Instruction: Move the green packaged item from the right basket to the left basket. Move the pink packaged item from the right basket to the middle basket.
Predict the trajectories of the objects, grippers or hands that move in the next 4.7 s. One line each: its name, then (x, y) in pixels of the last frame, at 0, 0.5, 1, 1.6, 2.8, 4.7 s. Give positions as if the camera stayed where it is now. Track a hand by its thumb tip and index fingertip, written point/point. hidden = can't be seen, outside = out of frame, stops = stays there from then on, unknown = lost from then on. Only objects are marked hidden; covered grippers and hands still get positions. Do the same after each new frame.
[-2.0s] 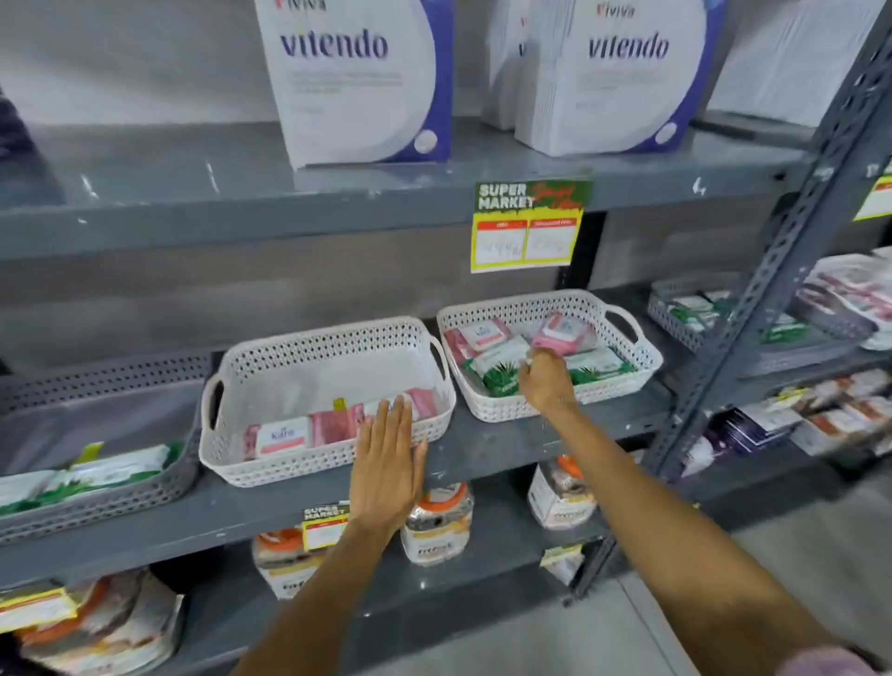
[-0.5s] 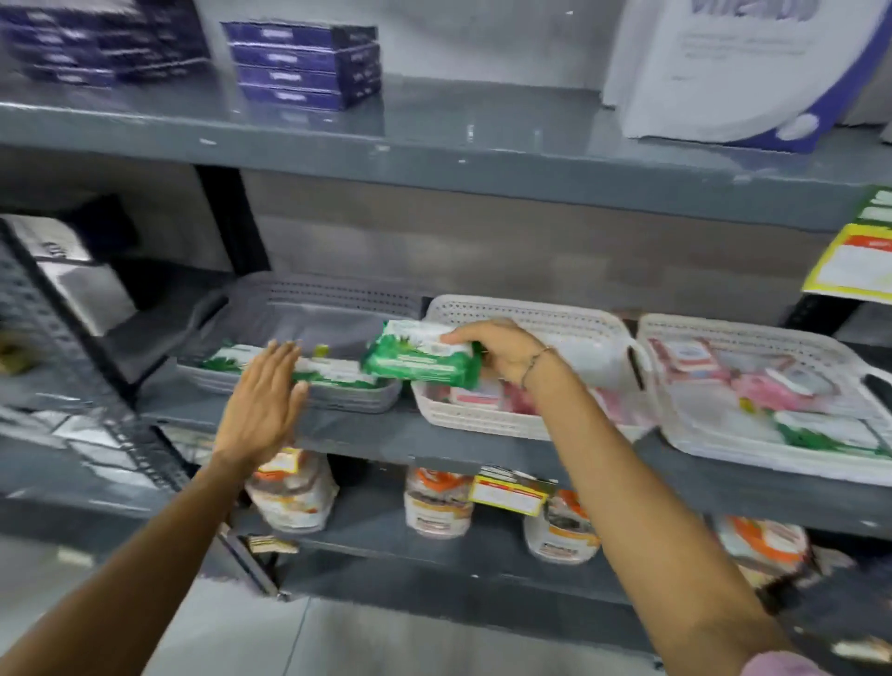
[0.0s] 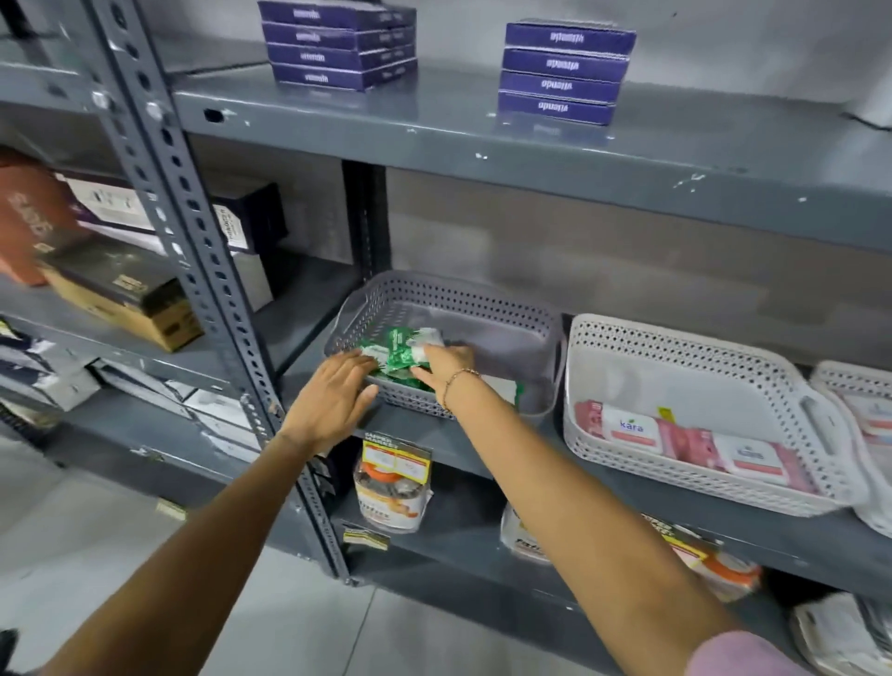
green and white wipes pack: outside outside outside outside (486, 365) (479, 349)
pink Kara wipes pack: (871, 415) (871, 415) (871, 415) (871, 415) (871, 415) (882, 380)
left hand: (376, 383)/(369, 369) (455, 386)/(451, 375) (832, 503)/(793, 453) (852, 520)/(793, 476) (453, 406)/(441, 390) (650, 462)/(633, 441)
right hand: (412, 353)/(423, 346) (549, 371)/(537, 369) outside outside (506, 353)/(518, 355) outside

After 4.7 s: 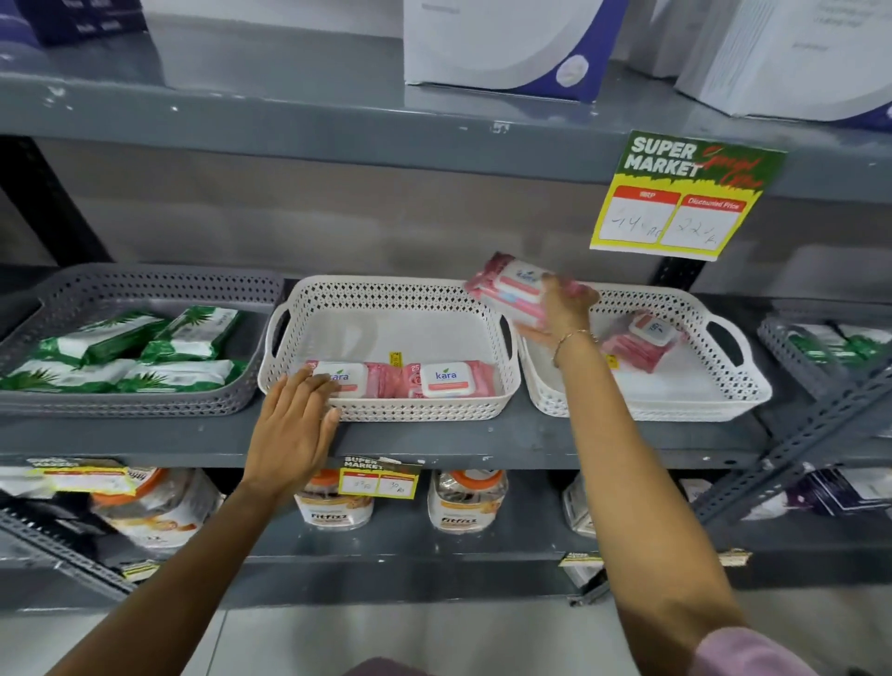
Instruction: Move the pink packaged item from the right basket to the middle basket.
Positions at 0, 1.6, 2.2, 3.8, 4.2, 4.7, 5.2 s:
pink Kara wipes pack: (519, 287) (335, 334) (335, 334) (339, 341) (350, 334) (336, 336) (336, 336)
pink Kara wipes pack: (643, 340) (647, 338) (493, 296) (444, 328) (444, 328) (450, 332) (445, 326)
left hand: (333, 406)/(332, 390) (488, 407)/(470, 391) (366, 404)/(354, 388) (345, 298)/(337, 312) (327, 310)/(310, 339) (439, 318)/(434, 335) (423, 311)/(420, 337)
right hand: (526, 285)/(539, 292) (650, 344)/(658, 348) (521, 290)/(519, 294) (341, 308)/(325, 326) (376, 307)/(369, 331) (438, 323)/(432, 340) (463, 322)/(451, 330)

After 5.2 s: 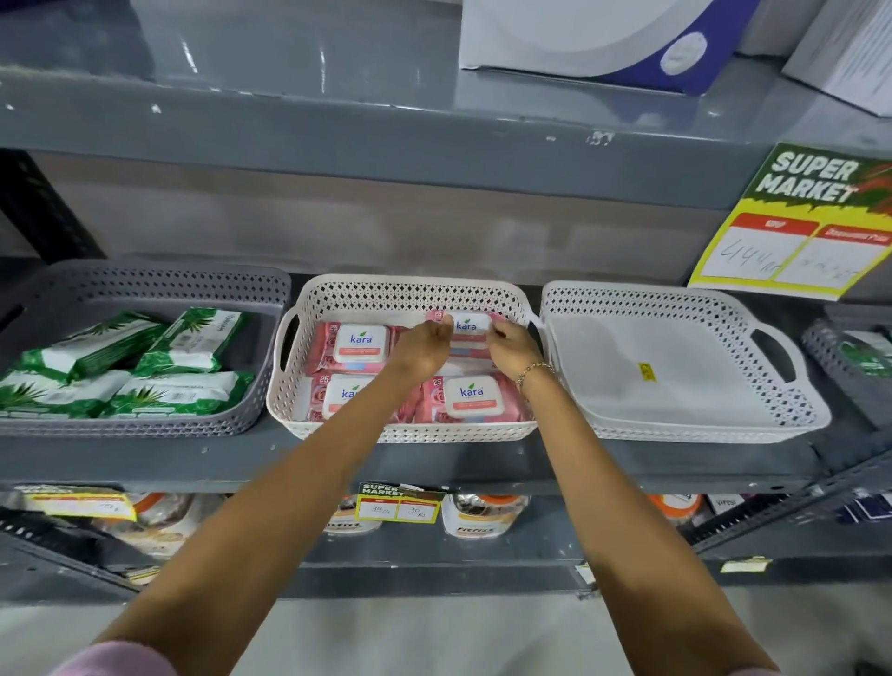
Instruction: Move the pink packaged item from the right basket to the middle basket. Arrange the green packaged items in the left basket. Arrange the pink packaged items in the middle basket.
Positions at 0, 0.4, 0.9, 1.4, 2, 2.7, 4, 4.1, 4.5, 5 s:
green and white wipes pack: (95, 346) (95, 346) (95, 346) (118, 326) (110, 334) (92, 335) stops
green and white wipes pack: (194, 340) (194, 340) (194, 340) (194, 340) (194, 340) (219, 335) (197, 340) stops
pink Kara wipes pack: (470, 333) (457, 348) stops
left hand: (448, 320)/(442, 346) (399, 332)/(411, 341) (79, 282)/(96, 287) (91, 275)/(118, 318) (82, 298)/(81, 313) (185, 291)/(194, 326) (114, 343)/(109, 304) (111, 312)/(120, 298) (363, 359)/(341, 312) (386, 368)/(364, 323)
right hand: (491, 332)/(477, 340) (471, 332)/(457, 326) (100, 364)/(109, 365) (72, 376)/(53, 369) (80, 349)/(89, 350) (233, 334)/(222, 331) (142, 331)/(180, 327) (183, 296)/(189, 300) (411, 350)/(431, 319) (425, 365)/(450, 327)

